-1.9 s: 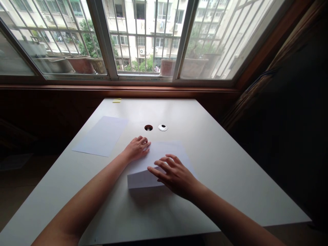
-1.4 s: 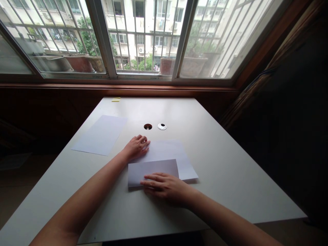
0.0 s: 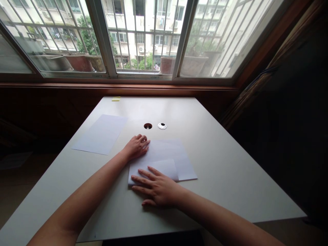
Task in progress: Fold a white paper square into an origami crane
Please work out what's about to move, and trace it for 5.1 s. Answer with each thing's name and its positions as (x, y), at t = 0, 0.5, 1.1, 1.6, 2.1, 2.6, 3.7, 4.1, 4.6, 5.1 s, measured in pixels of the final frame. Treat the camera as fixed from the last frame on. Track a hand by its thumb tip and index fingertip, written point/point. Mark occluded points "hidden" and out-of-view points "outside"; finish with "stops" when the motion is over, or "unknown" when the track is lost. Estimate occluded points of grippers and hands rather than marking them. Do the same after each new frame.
white paper sheet with folded flap: (153, 167) (153, 166) (153, 165) (153, 165) (153, 166) (154, 168) (156, 172) (155, 171) (157, 170) (153, 175)
flat rectangular white paper sheet: (163, 157) (163, 157) (163, 157) (163, 157) (163, 157) (163, 164) (164, 166) (164, 166) (166, 174) (169, 179)
left hand: (148, 147)/(150, 142) (148, 147)/(151, 142) (147, 147)/(150, 142) (146, 147)/(150, 141) (131, 165)/(139, 162) (132, 197)/(143, 187) (149, 193)/(155, 183) (149, 187)/(156, 182) (135, 170)/(136, 166) (127, 152)/(126, 151)
right hand: (144, 206)/(134, 187) (143, 201)/(134, 181) (142, 186)/(135, 171) (142, 185)/(136, 171) (143, 183)/(136, 169) (145, 184)/(137, 170) (179, 180)/(170, 168) (178, 185)/(170, 170) (185, 170)/(182, 170) (189, 159)/(185, 158)

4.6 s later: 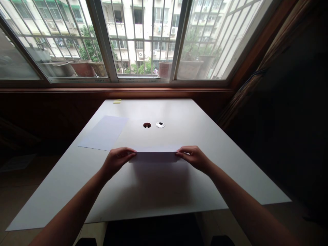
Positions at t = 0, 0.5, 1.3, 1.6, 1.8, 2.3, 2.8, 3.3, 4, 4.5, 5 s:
white paper sheet with folded flap: (154, 156) (150, 158) (150, 166) (151, 164) (151, 162) (153, 163) (152, 164) (150, 165) (147, 163) (146, 161) (147, 160)
flat rectangular white paper sheet: (160, 156) (161, 158) (160, 166) (161, 164) (160, 163) (161, 164) (161, 164) (159, 165) (156, 163) (157, 159) (158, 159)
left hand: (135, 156)/(136, 154) (129, 140)/(128, 141) (135, 144)/(135, 142) (135, 140)/(135, 143) (135, 139)/(136, 142) (137, 140)/(137, 143) (138, 141)/(138, 143) (136, 141)/(135, 143) (134, 141)/(133, 142) (131, 139)/(132, 141) (131, 139)/(132, 142)
right hand: (177, 155)/(175, 157) (179, 144)/(177, 145) (171, 143)/(171, 144) (169, 141)/(169, 143) (167, 141)/(168, 141) (147, 143)/(148, 143) (141, 142)/(141, 142) (149, 141)/(149, 142) (174, 139)/(174, 139) (176, 140)/(178, 142) (178, 139)/(179, 141)

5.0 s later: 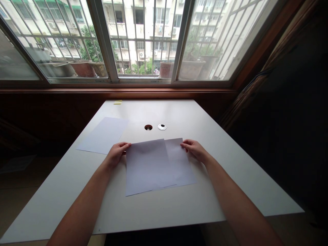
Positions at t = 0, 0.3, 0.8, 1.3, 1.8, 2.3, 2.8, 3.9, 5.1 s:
white paper sheet with folded flap: (148, 166) (150, 167) (151, 167) (152, 165) (153, 166) (147, 162) (150, 165) (148, 175) (149, 172)
flat rectangular white paper sheet: (160, 164) (161, 165) (160, 165) (162, 163) (164, 164) (183, 160) (199, 141) (136, 140) (101, 134)
left hand: (131, 145)/(132, 146) (133, 146)/(135, 145) (133, 147)/(135, 142) (133, 147)/(134, 143) (132, 145)/(133, 146) (128, 144)/(127, 146) (128, 145)/(127, 147) (115, 140)/(115, 141) (95, 145)/(88, 143)
right hand: (181, 145)/(182, 146) (181, 143)/(181, 145) (180, 142)/(180, 144) (182, 143)/(182, 144) (185, 144)/(186, 146) (203, 145)/(204, 144) (226, 144)/(229, 144) (178, 140)/(177, 141) (165, 156)/(162, 151)

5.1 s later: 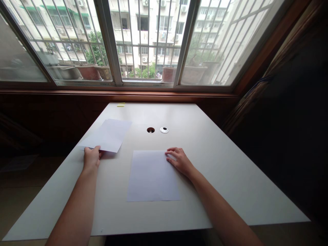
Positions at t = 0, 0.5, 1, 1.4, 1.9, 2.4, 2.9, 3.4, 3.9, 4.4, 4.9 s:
white paper sheet with folded flap: (153, 174) (153, 174) (154, 180) (156, 184) (150, 175) (150, 174) (149, 173) (150, 170) (150, 170) (156, 148) (157, 162)
left hand: (101, 146)/(94, 144) (91, 147)/(78, 144) (135, 152)/(137, 147) (143, 159)/(145, 152) (137, 148)/(136, 143) (137, 147)/(138, 144) (138, 149)/(139, 150) (136, 146)/(137, 146) (139, 149)/(136, 142) (136, 153)/(137, 153) (131, 174)/(142, 174)
right hand: (168, 158)/(165, 154) (170, 160)/(168, 152) (173, 166)/(171, 158) (173, 164)/(170, 158) (170, 150)/(167, 149) (169, 149)/(167, 151) (167, 150)/(168, 153) (166, 151)/(163, 151) (166, 151)/(163, 151) (182, 146)/(177, 148) (179, 168)/(174, 170)

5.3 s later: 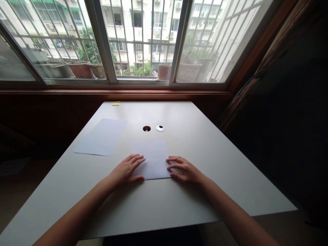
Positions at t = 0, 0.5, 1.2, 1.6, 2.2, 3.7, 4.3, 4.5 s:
white paper sheet with folded flap: (151, 160) (152, 160) (148, 162) (155, 164) (160, 165) stops
left hand: (142, 177)/(146, 161) (143, 178)/(147, 163) (126, 175)/(132, 158) (137, 177)/(142, 162) (140, 177)/(143, 157) (140, 177)/(143, 159) (141, 181)/(147, 173) (143, 184)/(146, 172)
right hand: (173, 175)/(168, 171) (176, 166)/(171, 162) (163, 178)/(155, 174) (158, 177)/(153, 170) (148, 167)/(151, 165) stops

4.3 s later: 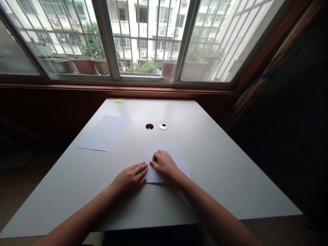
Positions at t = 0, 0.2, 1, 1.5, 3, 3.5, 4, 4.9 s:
white paper sheet with folded flap: (166, 163) (165, 163) (167, 163) (166, 164) (167, 164) (164, 163) (159, 159) (157, 154)
left hand: (144, 178)/(150, 170) (146, 181)/(150, 170) (146, 185)/(154, 178) (148, 192)/(155, 183) (150, 192)/(157, 182) (172, 196)/(177, 185) (156, 184)/(162, 180) (154, 171)/(158, 169)
right hand: (151, 162)/(154, 162) (153, 164)/(153, 162) (162, 188)/(151, 183) (169, 193)/(160, 187) (203, 194)/(192, 187) (191, 191)/(183, 185) (178, 183)/(172, 179) (174, 176)/(171, 171)

